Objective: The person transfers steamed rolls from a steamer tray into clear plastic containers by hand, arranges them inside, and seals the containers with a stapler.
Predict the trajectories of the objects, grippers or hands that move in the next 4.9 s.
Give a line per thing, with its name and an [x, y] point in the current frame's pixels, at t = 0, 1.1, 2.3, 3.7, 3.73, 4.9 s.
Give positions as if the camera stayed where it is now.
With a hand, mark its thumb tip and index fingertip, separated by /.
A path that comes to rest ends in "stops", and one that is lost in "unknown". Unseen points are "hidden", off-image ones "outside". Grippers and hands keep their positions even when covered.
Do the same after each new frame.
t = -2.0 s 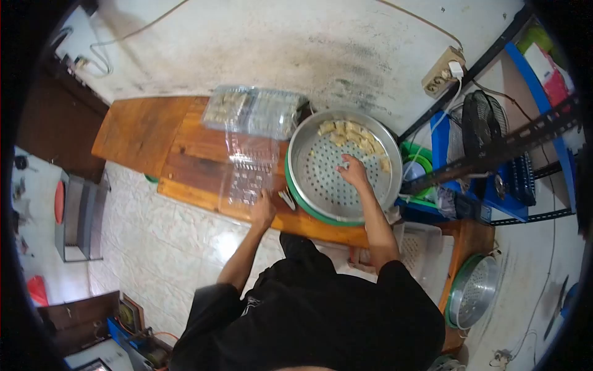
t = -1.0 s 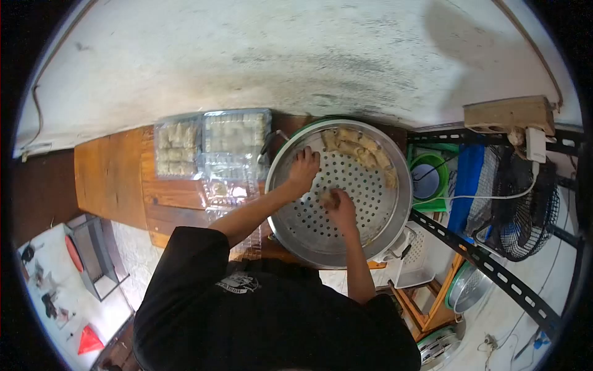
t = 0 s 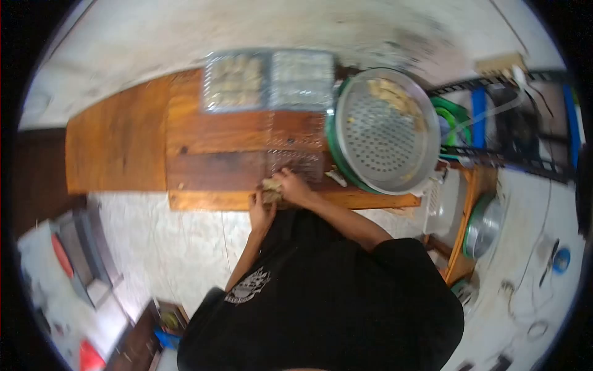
steamed roll: hidden [421, 122] [382, 136] hidden hidden hidden
left hand: [275, 203]/[260, 185] [369, 98]/[375, 92] [296, 203]/[300, 187] [388, 107]/[388, 97] [386, 102]/[386, 93] [378, 92]/[380, 79]
right hand: [275, 189]/[278, 181] [414, 126]/[422, 118] [383, 144]/[386, 128] [390, 100]/[395, 87] [389, 99]/[394, 86] [387, 99]/[388, 84]

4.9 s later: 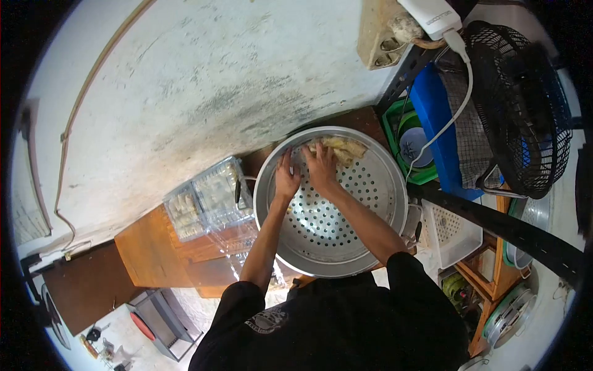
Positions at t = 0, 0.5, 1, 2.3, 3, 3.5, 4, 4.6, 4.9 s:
steamed roll: hidden [314, 147] [316, 144] [298, 180] [253, 260] stops
steamed roll: hidden hidden hidden [330, 154] [271, 248] [271, 284] [273, 285] [277, 291] [277, 290]
left hand: [296, 166]/[292, 148] [323, 152]/[317, 148] [320, 143]/[314, 140] [302, 187]/[282, 166] [251, 263]/[248, 252] [265, 287]/[262, 275] [267, 287]/[265, 277] [270, 290]/[268, 282] [272, 285]/[272, 278]
right hand: [312, 165]/[305, 146] [322, 183]/[326, 167] [321, 200]/[327, 185] [323, 169]/[313, 159] [273, 255]/[266, 245] [274, 286]/[270, 279] [279, 290]/[280, 286] [279, 298]/[285, 294] [278, 292]/[279, 286]

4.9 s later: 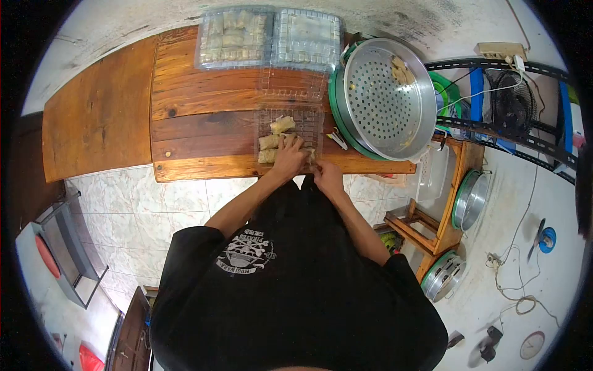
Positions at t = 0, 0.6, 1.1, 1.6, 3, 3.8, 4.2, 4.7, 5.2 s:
steamed roll: [283, 124] [277, 128] [284, 130] [305, 142] hidden hidden hidden hidden hidden
bunch of steamed rolls: [401, 70] [401, 70] [401, 70] [401, 70] [400, 72] [406, 74] [408, 84] [336, 106] [277, 132]
left hand: [304, 160]/[309, 150] [289, 153]/[288, 145] [284, 155]/[284, 145] [294, 150]/[291, 140] [398, 66]/[385, 61] [407, 67]/[400, 61] [402, 78]/[396, 75] [332, 114]/[320, 107] [266, 142]/[259, 133]
right hand: [312, 169]/[313, 163] [287, 132]/[276, 122] [284, 128]/[283, 119] [307, 145]/[303, 135] [405, 78]/[415, 74] [405, 78]/[410, 75] [411, 87]/[413, 79] [341, 97]/[335, 92] [280, 124]/[280, 115]

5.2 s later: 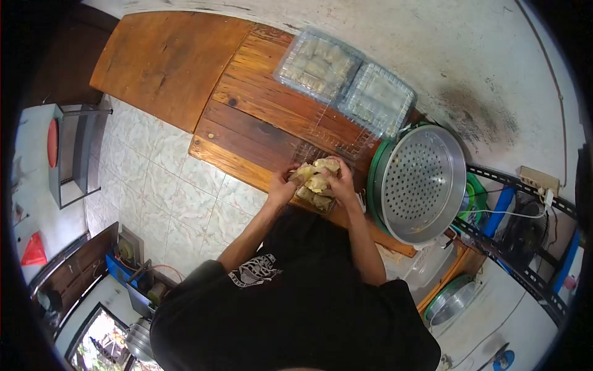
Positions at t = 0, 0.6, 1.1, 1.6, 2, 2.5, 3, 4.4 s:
perforated metal steamer tray: [423, 185] [423, 185] [423, 185] [423, 185] [423, 185] [423, 185] [426, 184] [456, 302]
left hand: [302, 178]/[300, 166] [300, 175]/[304, 172] [305, 172]/[307, 173] [310, 158]/[307, 151] [315, 166]/[321, 147] [316, 174]/[321, 156] [397, 193]/[388, 176] [464, 273]/[464, 270]
right hand: [322, 169]/[325, 160] [315, 174]/[319, 162] [323, 170]/[332, 162] [320, 173]/[323, 159] [326, 173]/[325, 154] [330, 183]/[348, 174] [409, 224]/[409, 225] [441, 337]/[437, 337]

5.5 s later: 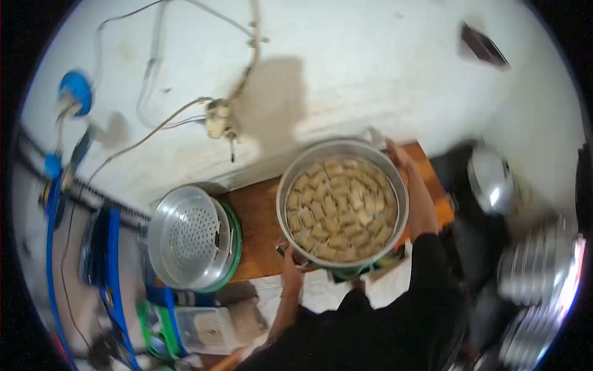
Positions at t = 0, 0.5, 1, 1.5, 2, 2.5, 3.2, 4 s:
metal steamer tray full of rolls: [342, 204] [332, 213] [346, 328] [365, 283] [324, 282] [314, 298] stops
steamed roll: hidden hidden hidden hidden hidden [273, 367] outside outside
left hand: [290, 249]/[297, 245] [268, 275]/[275, 268] outside outside [191, 369]/[193, 347] unknown
right hand: [387, 142]/[384, 139] [399, 135]/[383, 107] [429, 67]/[391, 84] [416, 137]/[380, 134] [426, 169]/[386, 152] outside/[266, 367] outside outside

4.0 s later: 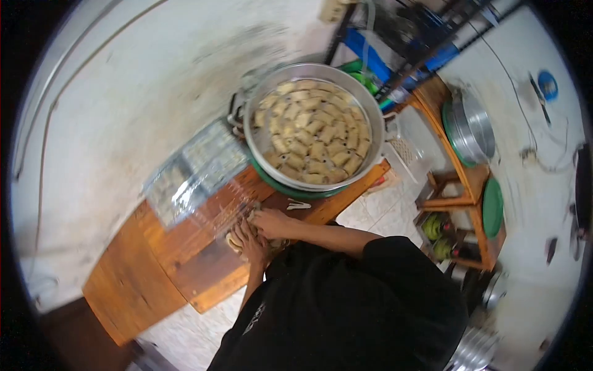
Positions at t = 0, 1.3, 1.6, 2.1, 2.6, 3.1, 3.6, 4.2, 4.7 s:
clear plastic sheet: hidden hidden [395, 105] [379, 145] [262, 234] [238, 247] [237, 241] stops
steamed roll: hidden hidden hidden hidden hidden hidden [253, 136] [255, 138] [250, 119]
left hand: [260, 232]/[244, 219] [354, 220]/[344, 215] [406, 162]/[402, 160] [390, 153]/[384, 146] [236, 252]/[243, 249] [226, 262]/[217, 265] [263, 173]/[253, 161] [262, 172]/[254, 158] [257, 175]/[240, 157]
right hand: [261, 232]/[261, 225] [395, 99]/[393, 97] [397, 108]/[396, 101] [403, 182]/[400, 181] [262, 248]/[254, 243] [248, 245]/[240, 240] [258, 142]/[250, 129] [261, 145]/[252, 130] [246, 127]/[241, 112]

